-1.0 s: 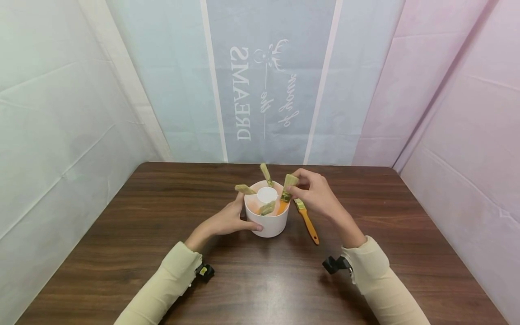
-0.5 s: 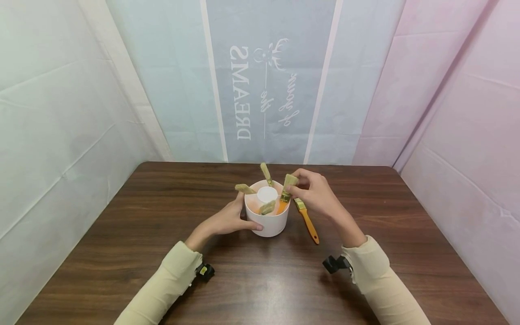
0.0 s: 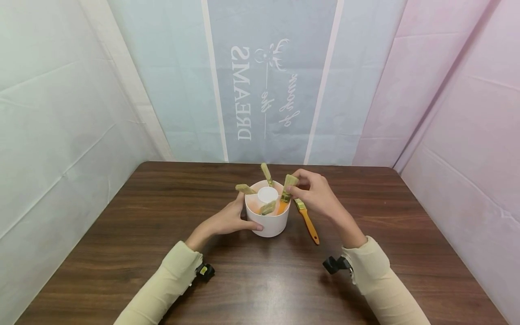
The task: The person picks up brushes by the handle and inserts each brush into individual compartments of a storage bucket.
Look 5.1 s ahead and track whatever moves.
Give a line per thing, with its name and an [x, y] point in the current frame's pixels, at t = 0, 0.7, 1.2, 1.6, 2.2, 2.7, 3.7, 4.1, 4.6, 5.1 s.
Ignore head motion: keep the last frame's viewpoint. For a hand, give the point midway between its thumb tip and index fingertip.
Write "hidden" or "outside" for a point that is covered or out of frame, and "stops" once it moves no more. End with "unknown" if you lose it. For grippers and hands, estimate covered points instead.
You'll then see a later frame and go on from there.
right hand: [291, 188] [292, 188] [292, 188] [292, 186] [292, 185] [302, 175] [309, 194] [306, 205] stops

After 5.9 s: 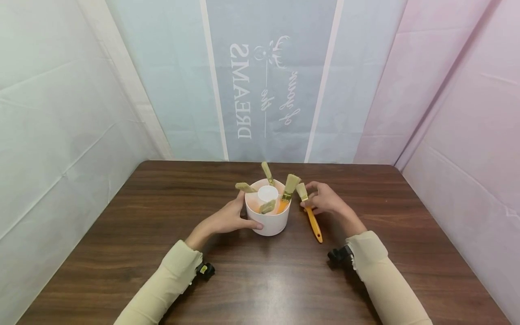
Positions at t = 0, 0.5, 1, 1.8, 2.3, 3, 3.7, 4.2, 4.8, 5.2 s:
paintbrush with orange handle: [310, 213] [309, 211] [310, 206] [314, 196] [317, 192] [312, 193] [300, 179] [292, 170] [289, 168] [284, 172]
right hand: [307, 198] [307, 193] [309, 187] [315, 175] [316, 170] [311, 168] [303, 156] [297, 148] [295, 148] [288, 154]

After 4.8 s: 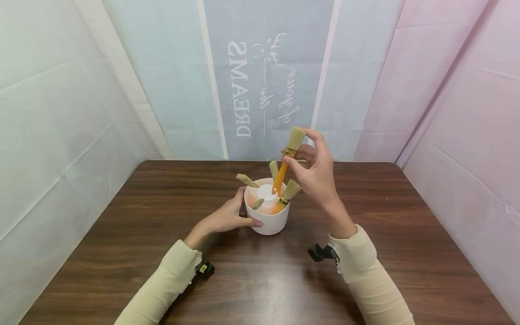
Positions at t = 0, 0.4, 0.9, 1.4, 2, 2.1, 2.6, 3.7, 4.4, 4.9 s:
paintbrush with orange handle: [285, 163] [280, 166] [279, 168] [277, 170] stops
right hand: [293, 144] [285, 150] [283, 154] [280, 156] [281, 156] stops

